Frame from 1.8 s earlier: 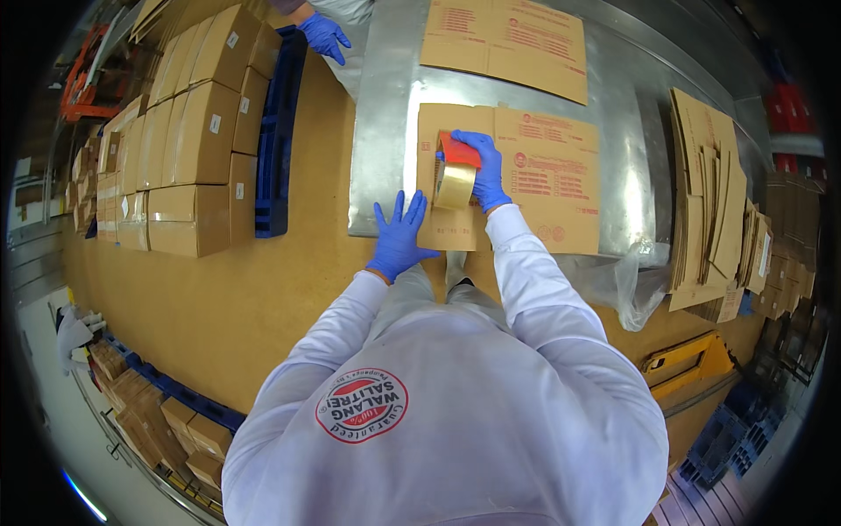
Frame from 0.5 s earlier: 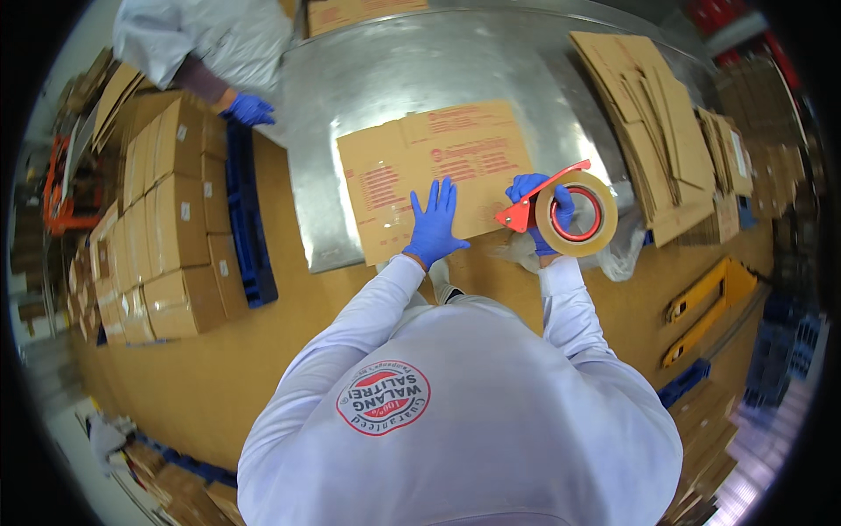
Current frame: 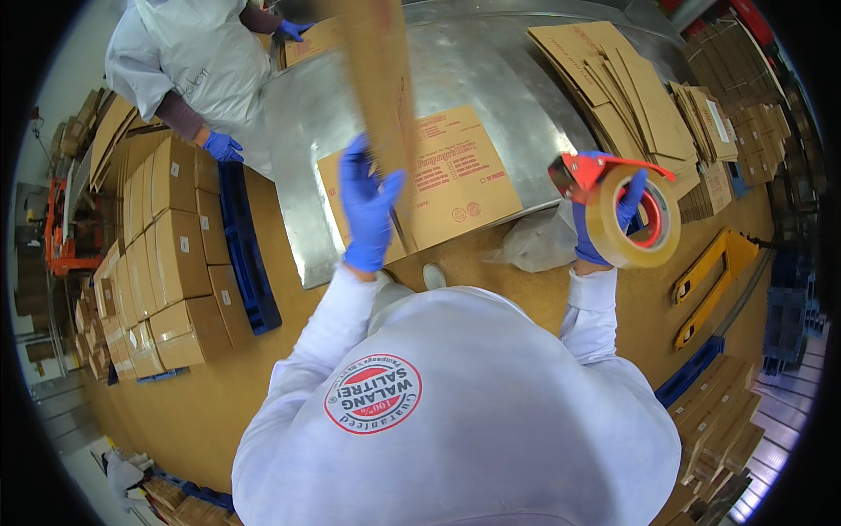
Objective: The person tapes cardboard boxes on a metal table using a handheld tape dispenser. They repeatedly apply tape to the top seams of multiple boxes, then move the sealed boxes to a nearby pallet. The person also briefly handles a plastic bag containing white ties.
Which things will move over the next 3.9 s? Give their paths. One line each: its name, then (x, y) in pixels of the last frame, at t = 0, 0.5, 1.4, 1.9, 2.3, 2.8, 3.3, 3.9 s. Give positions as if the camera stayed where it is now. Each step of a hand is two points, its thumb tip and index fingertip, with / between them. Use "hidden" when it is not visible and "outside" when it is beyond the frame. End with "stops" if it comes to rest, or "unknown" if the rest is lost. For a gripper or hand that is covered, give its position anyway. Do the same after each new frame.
red tape dispenser with clear tape: (623, 208) (501, 167) (410, 277) (417, 217) (402, 195) (363, 200) (377, 237) (524, 199)
flattened printed cardboard box: (378, 105) (426, 200) (441, 200) (436, 162) (363, 70) stops
flattened printed cardboard box: (430, 181) (430, 181) (430, 181) (430, 181) (430, 181) (366, 174) (375, 177) (403, 187)
left hand: (381, 180)/(364, 135) (351, 230)/(370, 240) (374, 247)/(385, 248) (352, 212)/(364, 208) (338, 190)/(307, 175) (386, 281)/(351, 231) (382, 282)/(351, 232) (442, 255)/(439, 213)
right hand: (616, 181)/(606, 156) (477, 150)/(480, 134) (393, 260)/(397, 245) (387, 226)/(382, 216) (381, 184)/(378, 170) (360, 184)/(355, 182) (366, 224)/(365, 230) (514, 184)/(489, 184)

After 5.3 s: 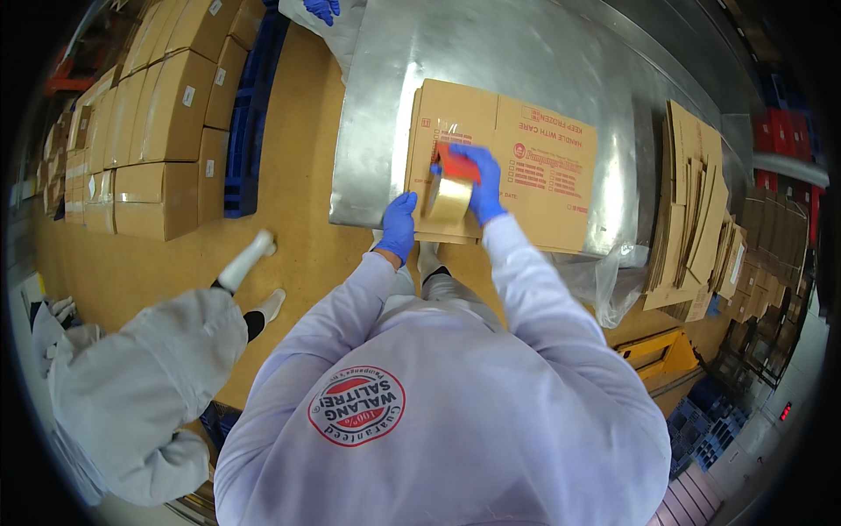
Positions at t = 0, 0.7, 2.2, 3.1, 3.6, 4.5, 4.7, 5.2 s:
red tape dispenser with clear tape: (452, 184) (464, 210) (425, 206) (684, 346) (686, 311) (447, 125) (448, 184) (429, 169)
flattened printed cardboard box: (503, 164) (524, 164) hidden (586, 2) (586, 2) hidden hidden hidden
flattened printed cardboard box: (440, 238) (440, 238) (497, 171) (552, 159) (593, 150) (490, 138) (495, 148) (502, 142)
left hand: (413, 194)/(417, 191) (409, 169)/(416, 168) (412, 241)/(405, 178) (535, 221)/(555, 200) (525, 183)/(532, 126) (414, 179)/(420, 177) (411, 182)/(416, 178) (407, 174)/(410, 170)
right hand: (456, 159)/(455, 151) (445, 200)/(436, 185) (427, 183)/(424, 186) (699, 346)/(681, 301) (695, 286)/(705, 256) (437, 110)/(444, 92) (436, 166)/(445, 148) (424, 156)/(416, 153)

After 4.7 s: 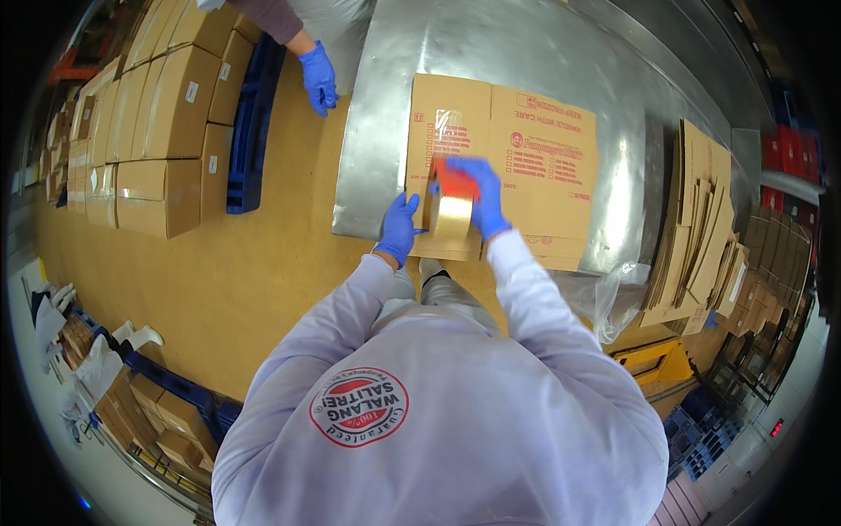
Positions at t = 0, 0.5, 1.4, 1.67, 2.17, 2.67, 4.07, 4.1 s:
red tape dispenser with clear tape: (453, 200) (435, 184) (449, 163) (443, 252) (431, 191) (492, 224) (632, 321) (642, 334)
flattened printed cardboard box: (503, 167) (512, 164) hidden hidden hidden hidden (590, 28) (590, 28)
flattened printed cardboard box: (539, 259) (539, 259) (503, 182) (500, 181) (508, 189) (509, 189) (512, 218) (527, 220)
left hand: (416, 195)/(421, 190) (412, 187)/(415, 181) (424, 250)/(414, 191) (420, 245)/(412, 191) (422, 244)/(414, 189) (419, 248)/(410, 186) (482, 272)/(506, 254) (495, 268)/(521, 248)
right hand: (442, 181)/(452, 162) (430, 170)/(422, 166) (446, 149)/(451, 131) (440, 232)/(438, 218) (424, 172)/(419, 176) (464, 228)/(471, 198) (648, 301)/(623, 291) (659, 314)/(634, 301)

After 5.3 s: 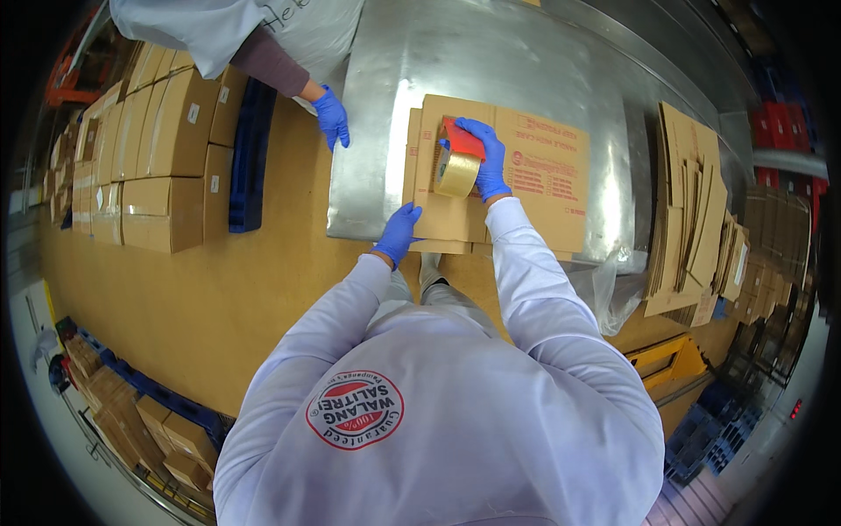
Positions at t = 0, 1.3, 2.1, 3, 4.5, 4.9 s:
red tape dispenser with clear tape: (459, 159) (543, 212) (442, 175) (563, 255) (432, 178) (431, 196)
flattened printed cardboard box: (501, 172) (507, 61) (506, 34) hidden hidden hidden
flattened printed cardboard box: (440, 246) (440, 246) (492, 182) (490, 191) (482, 172) (483, 173)
left hand: (419, 208)/(421, 202) (413, 79)/(412, 79) (417, 255)/(407, 197) (479, 258)/(485, 197) (399, 201)/(401, 196) (395, 199)/(397, 193)
right hand: (460, 143)/(464, 128) (513, 194)/(517, 180) (442, 163)/(443, 151) (542, 233)/(529, 228) (426, 171)/(431, 154) (418, 188)/(415, 185)

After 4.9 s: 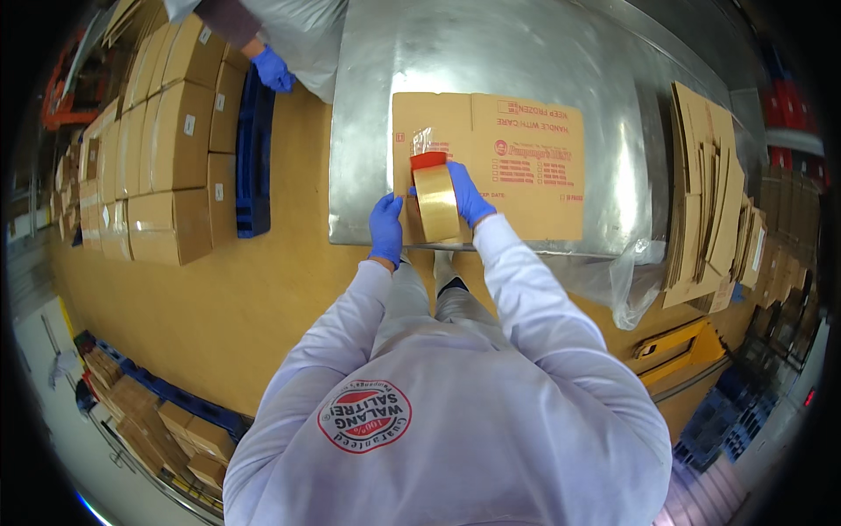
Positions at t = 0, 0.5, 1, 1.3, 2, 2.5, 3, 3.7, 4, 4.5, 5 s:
red tape dispenser with clear tape: (435, 196) (542, 239) (587, 208) (592, 221) stops
flattened printed cardboard box: (489, 167) (478, 43) outside outside hidden hidden hidden hidden hidden hidden hidden
strapped bundle of flattened cardboard boxes: hidden hidden (720, 283) (720, 283) (720, 283) (720, 283) (720, 283) (720, 283) (721, 281) (723, 282) (715, 305)
left hand: (398, 200)/(401, 194) (375, 53)/(381, 52) (430, 206)/(425, 164) (468, 258)/(472, 215) (582, 367)/(601, 360) (633, 296)/(630, 287) (672, 304)/(669, 297) (692, 300)/(689, 292) (681, 313)/(675, 307) (683, 312)/(678, 307) (724, 291)/(722, 286)
right hand: (421, 188)/(418, 184) (520, 226)/(525, 211) (585, 197)/(591, 201) (581, 192)/(601, 192) (583, 401)/(580, 400) (543, 394)/(537, 394) (605, 397)/(600, 401) (713, 299)/(710, 297) (706, 283)/(704, 282) (706, 282)/(702, 283) (701, 333)/(698, 335)

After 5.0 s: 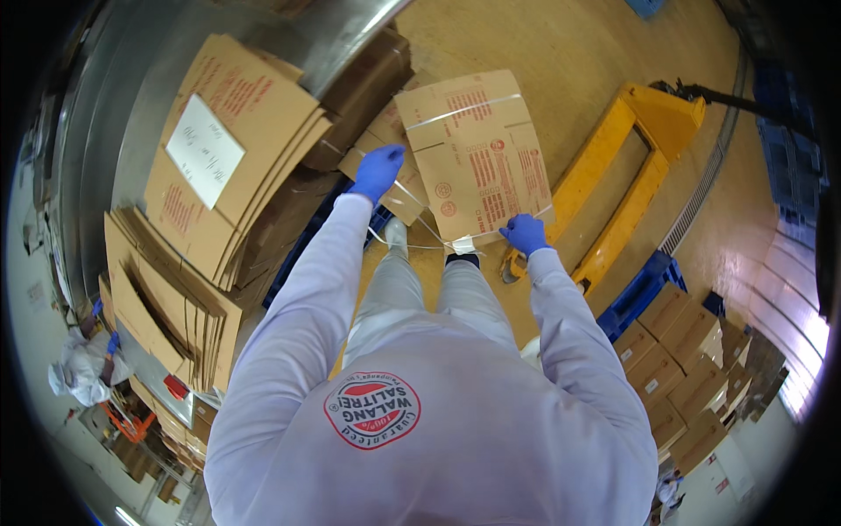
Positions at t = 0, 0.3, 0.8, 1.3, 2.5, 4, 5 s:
red tape dispenser with clear tape: (176, 387) (176, 387) (176, 387) (176, 387) (176, 387) (174, 375) (138, 405)
strapped bundle of flattened cardboard boxes: (476, 158) (482, 156) (484, 156) (463, 228) (247, 510) (154, 404) (153, 407)
left hand: (400, 159)/(400, 151) (448, 137)/(447, 123) (457, 125)/(450, 119) (411, 263)/(412, 270) outside (154, 413)/(157, 412) (154, 412)/(155, 409)
right hand: (498, 231)/(508, 231) (510, 232)/(516, 232) (515, 234)/(521, 233) (533, 206)/(551, 202) (219, 474)/(216, 464) (183, 368)/(183, 357) (135, 394)/(136, 393)

